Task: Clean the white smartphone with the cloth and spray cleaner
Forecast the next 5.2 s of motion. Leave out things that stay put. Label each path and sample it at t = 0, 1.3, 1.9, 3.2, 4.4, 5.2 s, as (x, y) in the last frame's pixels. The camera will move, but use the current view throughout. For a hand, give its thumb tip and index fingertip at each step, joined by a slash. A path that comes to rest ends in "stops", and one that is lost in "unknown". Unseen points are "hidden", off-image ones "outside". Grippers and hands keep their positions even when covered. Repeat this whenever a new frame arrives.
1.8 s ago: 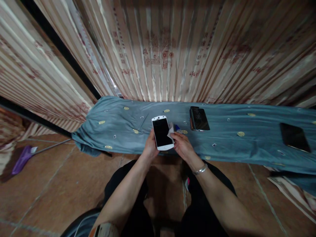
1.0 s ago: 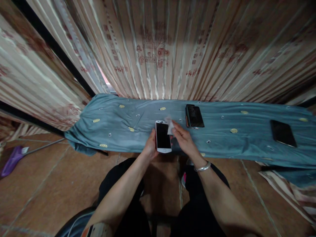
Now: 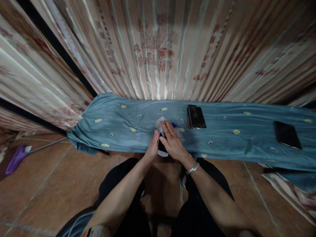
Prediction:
white smartphone: (163, 140) (156, 135) (146, 129) (148, 129) (159, 137) (161, 140)
small grey cloth: (161, 125) (154, 125) (147, 134) (152, 133) (162, 123) (162, 123)
left hand: (157, 130)/(163, 125) (148, 126)/(157, 121) (134, 124)/(147, 118) (141, 125)/(151, 122) (155, 132)/(162, 128) (160, 133)/(165, 131)
right hand: (160, 137)/(161, 122) (153, 138)/(152, 124) (145, 154)/(142, 138) (152, 147)/(153, 132) (159, 133)/(160, 120) (162, 131)/(160, 120)

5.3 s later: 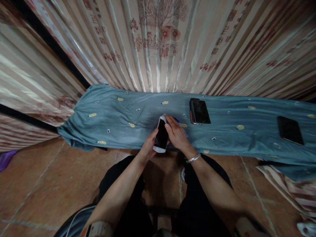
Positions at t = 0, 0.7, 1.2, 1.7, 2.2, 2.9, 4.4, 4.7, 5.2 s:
white smartphone: (161, 135) (159, 133) (158, 134) (158, 134) (153, 129) (147, 127) (152, 127) (156, 129) (160, 133)
small grey cloth: (164, 118) (161, 120) (161, 121) (160, 122) (154, 128) (151, 132) (156, 135) (160, 130) (164, 124)
left hand: (159, 129)/(165, 126) (153, 125)/(162, 121) (151, 124)/(160, 118) (151, 124)/(162, 121) (143, 121)/(158, 122) (130, 120)/(150, 116) (138, 120)/(158, 119) (143, 122)/(161, 121) (150, 124)/(164, 122)
right hand: (166, 125)/(163, 115) (159, 132)/(158, 118) (156, 136)/(155, 121) (157, 134)/(155, 122) (150, 146)/(145, 134) (149, 153)/(144, 141) (169, 136)/(159, 141) (163, 138)/(157, 135) (159, 137)/(157, 127)

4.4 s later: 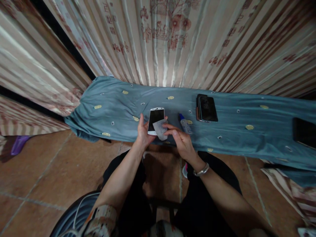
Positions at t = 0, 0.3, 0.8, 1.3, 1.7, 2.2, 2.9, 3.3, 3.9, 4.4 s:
white smartphone: (156, 121) (160, 124) (164, 128) (166, 133) (163, 129) (165, 126) (165, 132) (162, 128) (159, 125) (156, 122)
small grey cloth: (160, 129) (165, 124) (168, 119) (169, 119) (164, 123) (162, 129) (168, 119) (167, 122) (164, 128) (159, 132)
left hand: (142, 114)/(163, 113) (148, 116)/(165, 116) (154, 118)/(169, 117) (159, 120)/(171, 118) (154, 119)/(167, 117) (154, 117)/(170, 119) (157, 119)/(167, 115) (153, 118)/(167, 115) (148, 117)/(163, 117) (144, 115)/(161, 116)
right hand: (173, 131)/(163, 135) (167, 133)/(161, 129) (163, 132)/(161, 122) (163, 130)/(162, 119) (158, 139)/(156, 126) (159, 141)/(155, 128) (161, 131)/(162, 115) (161, 132)/(164, 116) (156, 140)/(158, 123) (151, 152)/(153, 132)

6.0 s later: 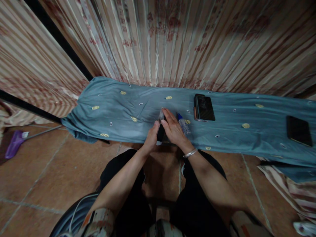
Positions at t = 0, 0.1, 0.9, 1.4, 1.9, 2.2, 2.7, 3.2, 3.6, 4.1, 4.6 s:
white smartphone: (161, 130) (161, 130) (160, 126) (159, 123) (155, 122) (152, 121) (155, 123) (160, 126) (161, 127) (162, 130) (160, 127)
small grey cloth: (162, 115) (163, 115) (168, 115) (164, 118) (161, 126) (159, 134) (169, 127) (161, 127) (162, 125) (165, 122) (156, 130)
right hand: (162, 121)/(160, 108) (163, 119)/(161, 108) (167, 118)/(166, 108) (162, 122)/(163, 111) (162, 129)/(157, 120) (161, 136)/(154, 128) (172, 126)/(165, 121) (163, 132)/(157, 125) (165, 132)/(156, 124) (163, 131)/(155, 121) (159, 136)/(150, 127)

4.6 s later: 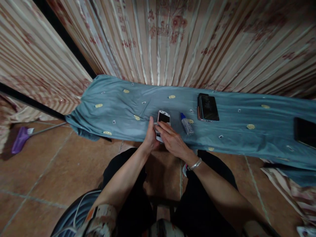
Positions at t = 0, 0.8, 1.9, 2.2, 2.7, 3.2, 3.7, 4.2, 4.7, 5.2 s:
white smartphone: (162, 126) (154, 121) (162, 124) (160, 122) (162, 124) (163, 127) (165, 128) (168, 134) (167, 129) (164, 124)
small grey cloth: (159, 128) (162, 130) (157, 125) (155, 127) (158, 123) (163, 118) (164, 119) (170, 119) stops
left hand: (151, 118)/(169, 119) (137, 113)/(158, 113) (149, 116)/(166, 116) (150, 116)/(165, 119) (154, 118)/(164, 118) (158, 118)/(163, 116) (161, 121)/(165, 120) (169, 123)/(173, 124) (163, 118)/(172, 123) (159, 115)/(165, 117)
right hand: (162, 135)/(153, 126) (164, 138)/(153, 130) (162, 133)/(152, 123) (161, 135)/(150, 127) (162, 133)/(154, 123) (165, 130)/(157, 120) (166, 131)/(159, 121) (170, 122)/(166, 111) (175, 117)/(171, 109) (172, 116)/(169, 109)

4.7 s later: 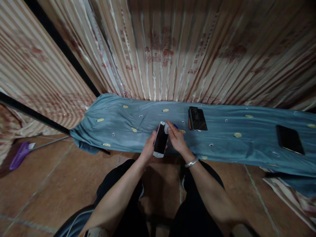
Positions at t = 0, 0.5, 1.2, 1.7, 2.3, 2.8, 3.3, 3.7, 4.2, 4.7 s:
white smartphone: (161, 140) (158, 135) (146, 130) (143, 129) (146, 132) (146, 133) (147, 133) (150, 132) (157, 137) (160, 142)
small grey cloth: (166, 128) (165, 129) (153, 141) (159, 141) (154, 138) (151, 141) (150, 145) (150, 144) (155, 133) (158, 129)
left hand: (157, 129)/(165, 134) (153, 127)/(159, 129) (139, 126)/(148, 126) (135, 125)/(145, 121) (139, 128)/(149, 124) (138, 127)/(147, 126) (138, 127)/(149, 127) (142, 127)/(155, 122) (148, 130)/(159, 126) (153, 132)/(161, 126)
right hand: (168, 128)/(165, 121) (165, 127)/(163, 122) (151, 148)/(148, 133) (159, 136)/(159, 135) (153, 143)/(149, 134) (158, 145)/(150, 136) (152, 149)/(145, 140) (154, 148)/(144, 139) (158, 140)/(150, 130) (162, 135)/(156, 126)

